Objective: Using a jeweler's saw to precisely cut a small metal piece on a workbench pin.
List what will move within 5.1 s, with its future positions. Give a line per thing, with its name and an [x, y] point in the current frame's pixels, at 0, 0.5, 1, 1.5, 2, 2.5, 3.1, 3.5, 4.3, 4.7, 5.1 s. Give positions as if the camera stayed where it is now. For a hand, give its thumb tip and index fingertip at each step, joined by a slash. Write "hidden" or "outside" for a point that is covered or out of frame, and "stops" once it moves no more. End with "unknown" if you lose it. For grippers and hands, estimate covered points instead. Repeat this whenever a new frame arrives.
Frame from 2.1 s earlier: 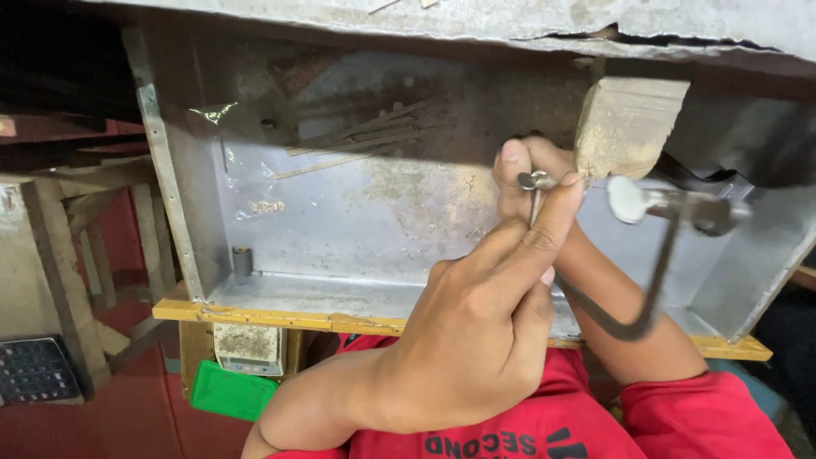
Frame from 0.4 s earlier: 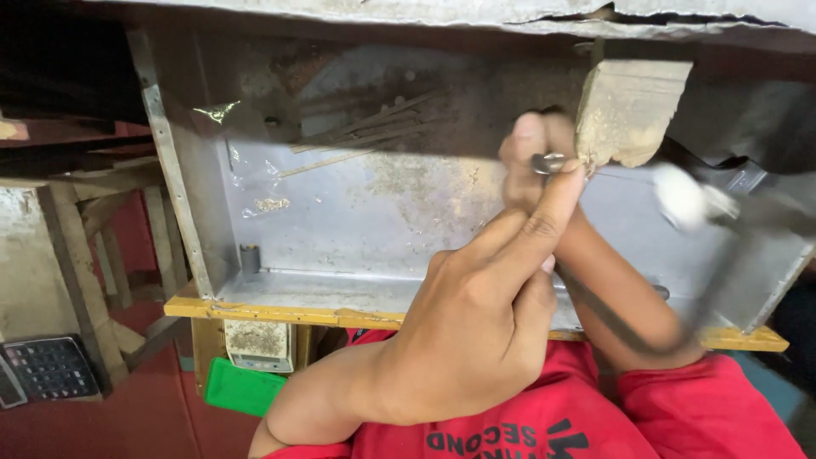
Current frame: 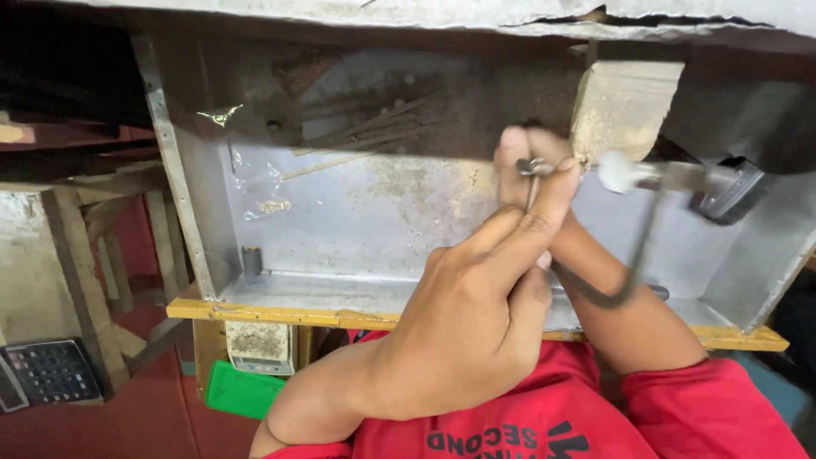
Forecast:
jeweler's saw: [644, 242] [653, 268] [637, 245] [644, 266] [656, 254] [633, 247] [653, 289] [686, 301] [736, 301] [677, 303] [694, 261]
red-handled pliers: hidden hidden hidden hidden hidden hidden hidden [509, 270] [505, 283] [517, 315] hidden
small metal piece: [583, 163] [583, 165] [587, 162] [582, 160] [587, 160] [580, 161] [586, 160] [596, 200] [557, 215] [599, 202] [592, 171]
left hand: [534, 265]/[574, 165] [528, 264]/[574, 166] [527, 259]/[571, 167] [524, 260]/[569, 161] [529, 259]/[574, 164] [525, 255]/[570, 162] [517, 257]/[574, 164] [532, 281]/[579, 197] [488, 291]/[565, 236] [558, 287]/[583, 207] [541, 263]/[577, 169]
right hand: [475, 160]/[522, 163] [519, 130]/[538, 161] [517, 125]/[530, 157] [511, 144]/[532, 150] [520, 123]/[545, 170] [512, 134]/[542, 167] [526, 125]/[566, 169] [594, 176]/[573, 172] [576, 236]/[562, 212] [542, 165]/[573, 195] [558, 152]/[547, 173]

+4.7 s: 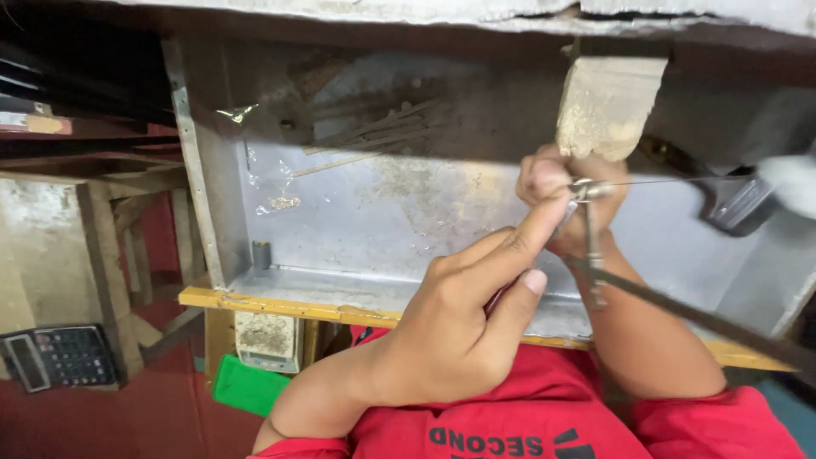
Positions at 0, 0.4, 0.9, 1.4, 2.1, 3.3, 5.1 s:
jeweler's saw: [663, 303] [686, 266] [697, 271] [642, 251] [649, 266] [630, 250] [680, 275]
small metal piece: [573, 195] [563, 164] [562, 158] [558, 154] [557, 155] [550, 155] [562, 159]
left hand: [534, 276]/[559, 200] [516, 250]/[550, 162] [507, 245]/[550, 155] [487, 237]/[549, 156] [476, 236]/[545, 154] [480, 231]/[546, 156] [480, 232]/[551, 159]
right hand: [534, 167]/[565, 197] [553, 157]/[544, 179] [522, 142]/[550, 173] [515, 133]/[539, 170] [525, 134]/[550, 171] [523, 151]/[543, 172] [522, 143]/[552, 177]

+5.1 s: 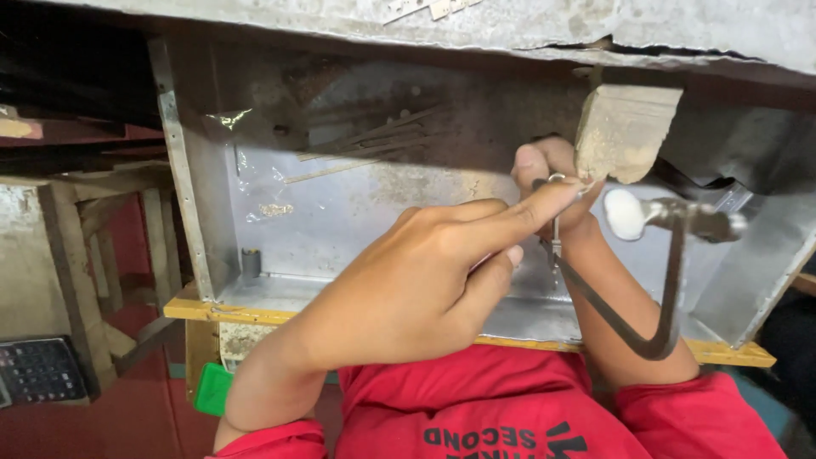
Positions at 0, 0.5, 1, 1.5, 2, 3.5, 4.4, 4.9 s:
jeweler's saw: [672, 283] [675, 285] [723, 299] [647, 256] [720, 316] [648, 256] [666, 287] [647, 268]
left hand: [501, 254]/[575, 184] [520, 261]/[569, 193] [517, 259]/[567, 178] [500, 259]/[568, 179] [496, 261]/[567, 179] [496, 255]/[566, 179] [486, 249]/[568, 180] [508, 258]/[566, 181]
right hand: [519, 153]/[549, 187] [514, 159]/[527, 184] [609, 163]/[566, 161] [538, 159]/[555, 171] [528, 141]/[554, 167] [522, 144]/[512, 171] [519, 142]/[518, 167] [528, 136]/[549, 178]

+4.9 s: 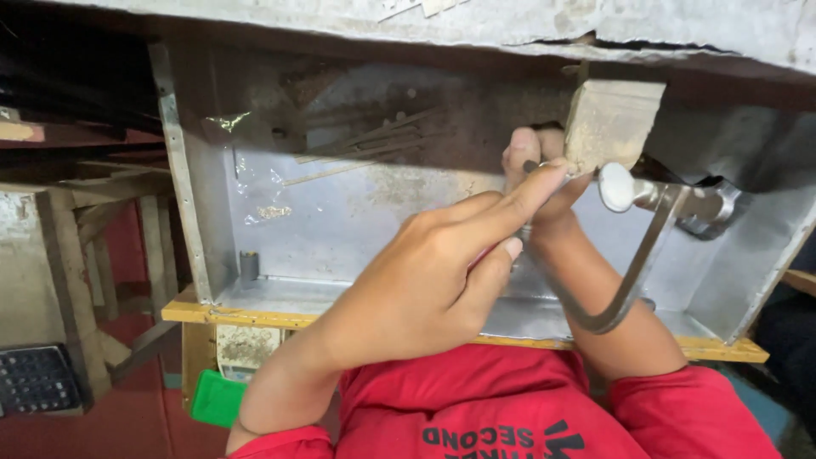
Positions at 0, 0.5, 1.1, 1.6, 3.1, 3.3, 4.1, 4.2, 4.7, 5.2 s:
jeweler's saw: [641, 259] [663, 261] [696, 279] [640, 240] [635, 241] [636, 234] [603, 230] [627, 256] [645, 267] [656, 249]
left hand: [505, 245]/[560, 168] [510, 242]/[552, 168] [512, 247]/[561, 163] [503, 251]/[557, 165] [499, 247]/[560, 164] [497, 250]/[559, 165] [487, 242]/[558, 178] [486, 240]/[562, 170] [486, 236]/[563, 167] [501, 235]/[558, 167]
right hand: [523, 132]/[544, 173] [523, 142]/[545, 174] [559, 145]/[570, 160] [505, 160]/[535, 177] [528, 147]/[515, 170] [520, 139]/[508, 163] [506, 149]/[511, 172] [509, 143]/[511, 162] [510, 138]/[511, 165] [515, 142]/[525, 182]

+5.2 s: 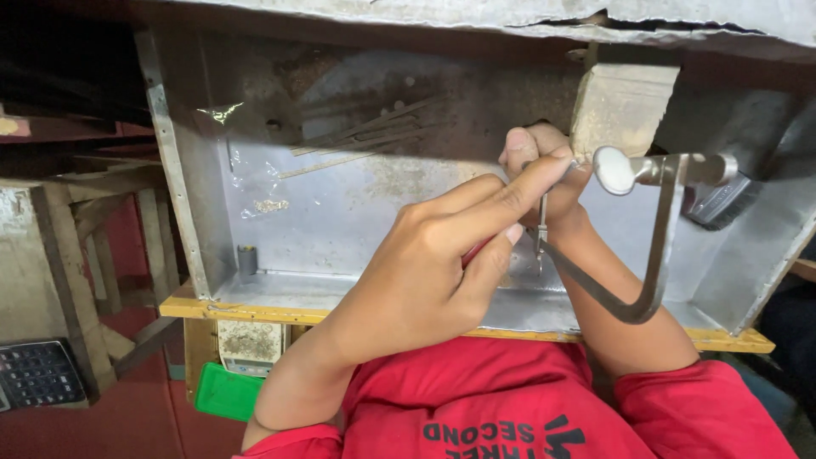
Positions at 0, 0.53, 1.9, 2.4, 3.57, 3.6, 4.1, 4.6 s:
jeweler's saw: [663, 242] [675, 243] [637, 227] [687, 269] [674, 255] [647, 239] [621, 231] [695, 284]
right hand: [517, 132]/[528, 173] [515, 136]/[532, 182] [505, 132]/[505, 168] [511, 127]/[510, 169] [505, 121]/[505, 161] [502, 125]/[505, 165] [502, 131]/[504, 166] [510, 125]/[511, 157]

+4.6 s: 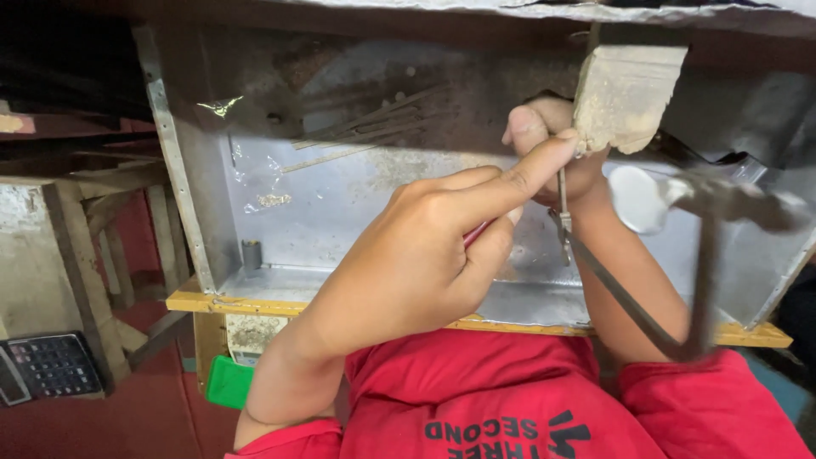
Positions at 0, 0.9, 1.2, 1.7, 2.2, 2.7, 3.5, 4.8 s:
jeweler's saw: [705, 278] [613, 222] [632, 228] [627, 232] [705, 266] [727, 253] [743, 257] [653, 228]
red-handled pliers: [476, 233] [470, 219] [466, 220] [467, 221] hidden hidden [484, 243] [484, 247]
left hand: [495, 218]/[570, 145] [486, 207]/[567, 146] [490, 207]/[565, 143] [482, 210]/[570, 141] [500, 214]/[560, 141] [507, 214]/[563, 140] [519, 223]/[568, 141] [522, 225]/[567, 146]
right hand: [513, 117]/[515, 149] [512, 125]/[514, 153] [508, 128]/[518, 152] [518, 118]/[520, 144] [516, 120]/[525, 152] [515, 125]/[530, 165] [516, 128]/[528, 168] [511, 121]/[512, 151]

